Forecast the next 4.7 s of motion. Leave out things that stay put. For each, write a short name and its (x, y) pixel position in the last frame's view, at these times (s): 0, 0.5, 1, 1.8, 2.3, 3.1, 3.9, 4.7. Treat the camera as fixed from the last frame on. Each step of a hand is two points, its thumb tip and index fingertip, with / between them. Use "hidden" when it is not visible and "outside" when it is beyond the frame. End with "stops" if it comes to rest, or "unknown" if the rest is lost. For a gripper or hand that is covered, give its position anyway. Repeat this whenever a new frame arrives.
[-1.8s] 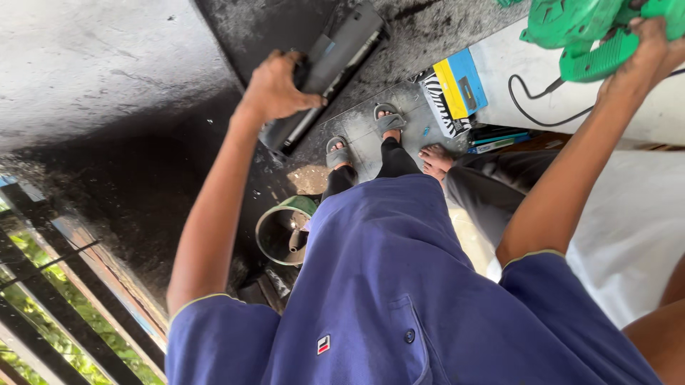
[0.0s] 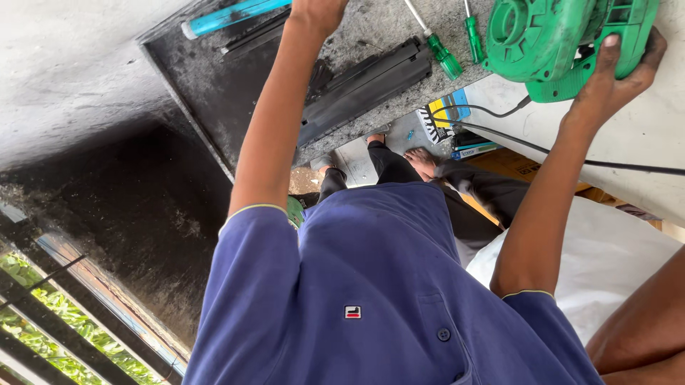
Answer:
green electric blower: (562, 41) (556, 42) (543, 33) (532, 29) (527, 15) (257, 243) (229, 240) (233, 236)
long dark roller rod: (262, 31) (215, 44) (160, 60) (185, 128) (202, 133) hidden outside outside
right hand: (605, 42)/(635, 27) (599, 45)/(633, 31) (606, 40)/(612, 35) (603, 31)/(583, 23) (592, 65)/(585, 49) (297, 229)/(283, 208) (266, 218)/(245, 189) (265, 212)/(255, 192)

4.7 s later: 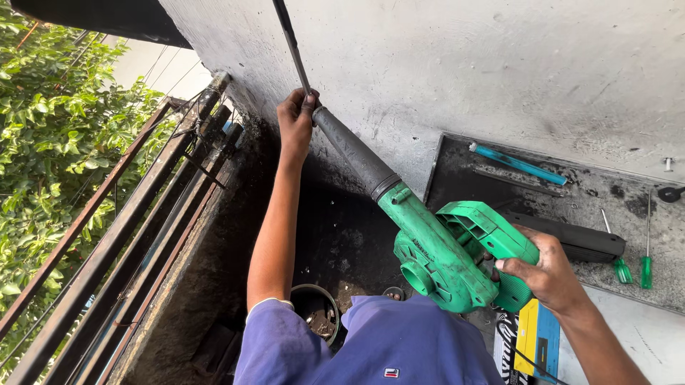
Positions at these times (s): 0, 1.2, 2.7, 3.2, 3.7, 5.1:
green electric blower: (447, 253) (440, 212) (449, 260) (448, 262) (516, 249) (485, 274)
long dark roller rod: (289, 34) (287, 39) (312, 34) (357, 31) (358, 20) outside
left hand: (313, 95)/(318, 96) (320, 106)/(326, 107) (321, 83)/(316, 89) (316, 59)/(311, 68) (320, 62)/(315, 70) (337, 61)/(352, 66)
right hand: (499, 263)/(490, 247) (502, 226)/(492, 198) (513, 278)/(503, 243) (513, 290)/(508, 253) (594, 293)/(596, 271) (556, 307)/(557, 260)

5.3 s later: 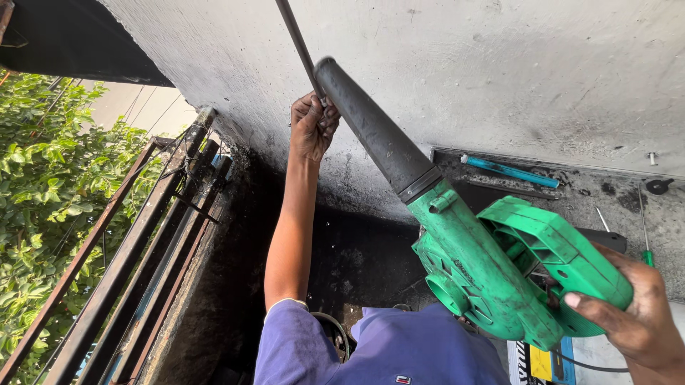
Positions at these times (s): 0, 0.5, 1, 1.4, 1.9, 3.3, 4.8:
green electric blower: (492, 267) (492, 278) (499, 280) (516, 280) (633, 340) outside outside
long dark roller rod: (294, 32) (287, 39) (334, 26) (375, 13) (380, 44) (315, 170) (511, 250)
left hand: (315, 97)/(330, 102) (318, 92)/(327, 92) (343, 84)/(342, 84) (380, 77)/(379, 78) (385, 57)/(383, 50) (369, 204)/(372, 200) (457, 255)/(465, 247)
right hand: (572, 298)/(566, 251) (569, 311)/(563, 265) (586, 333)/(580, 281) (599, 350)/(608, 290) outside outside (576, 267)/(585, 251)

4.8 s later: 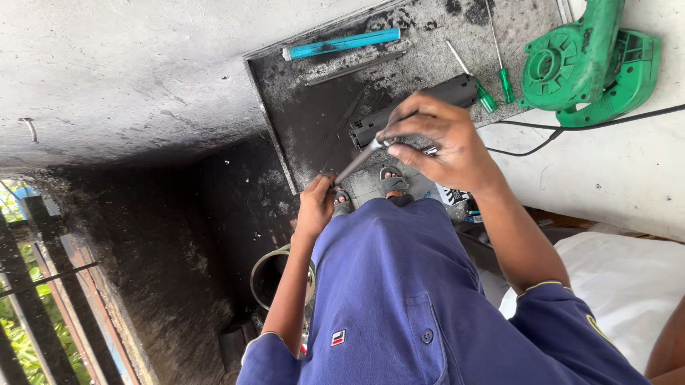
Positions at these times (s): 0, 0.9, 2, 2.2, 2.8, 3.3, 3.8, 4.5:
long dark roller rod: (358, 163) (375, 167) (408, 166) (412, 169) (436, 183) (440, 194) (436, 182) (436, 180)
small roller end cap: (382, 142) (409, 147) (465, 149) (475, 155) (503, 169) (675, 191) (544, 235) (568, 182)
left hand: (332, 188)/(334, 178) (341, 193)/(345, 182) (357, 189)/(362, 178) (359, 191)/(362, 179) (382, 203)/(390, 193) (385, 196)/(397, 186) (393, 198)/(401, 189) (386, 200)/(395, 195)
right hand: (393, 155)/(389, 139) (415, 156)/(405, 139) (488, 160)/(477, 141) (496, 169)/(486, 144) (497, 189)/(512, 148) (638, 199)/(675, 171) (535, 249)/(555, 209) (562, 198)/(579, 176)

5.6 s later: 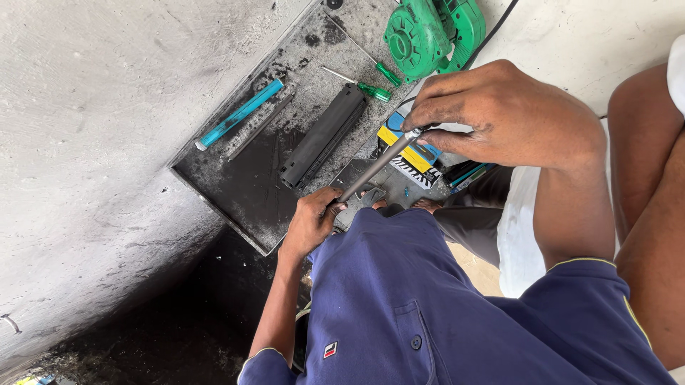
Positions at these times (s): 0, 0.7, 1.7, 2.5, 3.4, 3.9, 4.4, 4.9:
black toner cartridge: (323, 136) (323, 136) (323, 136) (323, 136) (323, 136) (323, 136) (300, 128) (307, 136)
long dark roller rod: (376, 168) (303, 77) (307, 82) (392, 129) (389, 59) (413, 63) (471, 53) (494, 63)
small roller end cap: (414, 133) hidden hidden (436, 62) hidden hidden hidden hidden
left hand: (344, 206)/(345, 196) (356, 154)/(360, 144) (360, 171)/(363, 172) (344, 204)/(358, 185) (374, 159)/(376, 139) (395, 156)/(400, 132) (305, 138)/(275, 104) (307, 144)/(287, 126)
right hand: (427, 145)/(412, 120) (431, 115)/(440, 84) (407, 114)/(415, 97) (450, 75)/(428, 54) (403, 161)/(387, 150) (405, 149)/(401, 138) (442, 146)/(436, 132) (460, 146)/(455, 136)

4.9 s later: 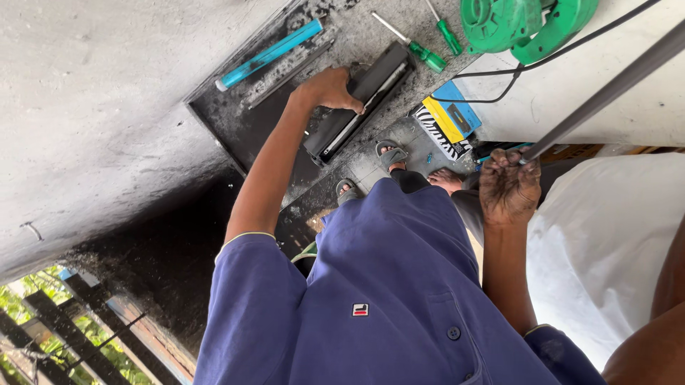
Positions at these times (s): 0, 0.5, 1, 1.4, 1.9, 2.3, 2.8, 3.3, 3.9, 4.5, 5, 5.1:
black toner cartridge: (359, 104) (341, 106) (326, 127) (324, 127) (322, 123) (323, 122) (324, 120) (327, 117) (330, 115) (331, 113) (341, 123) (341, 126)
long dark roller rod: (605, 94) (588, 78) (560, 67) (556, 67) (549, 64) (550, 57) (550, 57) (554, 54) (556, 51) (555, 53) (529, 59) (520, 66)
left hand: (356, 112)/(341, 86) (338, 111)/(319, 101) (324, 120)/(320, 140) (324, 119)/(315, 146) (329, 119)/(311, 148) (325, 124)/(283, 154) (326, 123)/(264, 135) (322, 127)/(272, 127) (316, 129)/(266, 121) (319, 126)/(268, 118) (322, 139)/(280, 124) (323, 139)/(284, 125)
right hand: (525, 170)/(524, 157) (520, 167)/(518, 152) (512, 158)/(507, 145) (514, 155)/(514, 150) (513, 147)/(515, 142) (518, 140)/(518, 138) (519, 142)/(522, 134) (520, 141)/(523, 140) (522, 146)/(525, 145) (524, 144)/(527, 144) (515, 154)/(516, 149) (514, 155)/(514, 151)

